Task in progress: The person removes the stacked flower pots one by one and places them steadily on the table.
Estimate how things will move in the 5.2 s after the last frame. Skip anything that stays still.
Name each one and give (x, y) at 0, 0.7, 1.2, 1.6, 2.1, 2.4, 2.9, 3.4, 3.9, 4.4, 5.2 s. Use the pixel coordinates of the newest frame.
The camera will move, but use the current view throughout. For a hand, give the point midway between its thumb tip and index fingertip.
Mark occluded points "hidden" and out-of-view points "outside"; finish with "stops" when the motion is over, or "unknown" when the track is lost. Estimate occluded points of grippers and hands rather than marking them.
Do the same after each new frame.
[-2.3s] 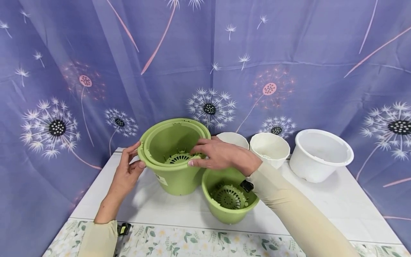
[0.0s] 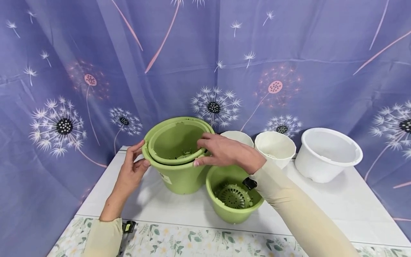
medium green plastic flower pot: (180, 146) (182, 146) (181, 146) (181, 144) (179, 141) (178, 140) (177, 137) (177, 133) (177, 131) (178, 128) (179, 120)
right hand: (199, 158) (203, 162) (203, 163) (201, 159) (198, 156) (198, 155) (196, 152) (195, 147) (195, 144) (196, 140) (199, 133)

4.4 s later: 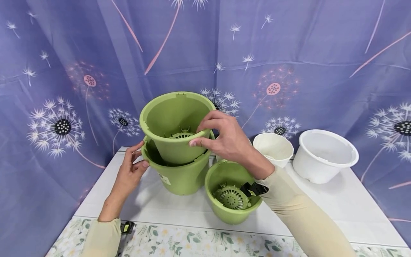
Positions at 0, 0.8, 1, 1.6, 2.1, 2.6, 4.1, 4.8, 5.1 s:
medium green plastic flower pot: (178, 128) (179, 121) (180, 118) (187, 116) (200, 117) (212, 121) (267, 139) (295, 146) (305, 149)
right hand: (196, 141) (199, 134) (201, 133) (212, 133) (229, 140) (242, 146) (312, 179) (337, 188) (346, 190)

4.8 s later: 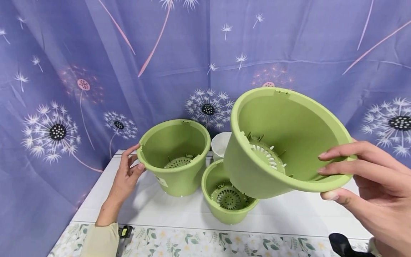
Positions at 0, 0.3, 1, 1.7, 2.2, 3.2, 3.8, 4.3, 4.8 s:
medium green plastic flower pot: (287, 143) (297, 145) (316, 149) (328, 153) (323, 163) (314, 180) (309, 185) (305, 189) (304, 191)
right hand: (328, 183) (337, 184) (357, 187) (369, 187) (369, 191) (361, 204) (354, 206) (349, 207) (348, 207)

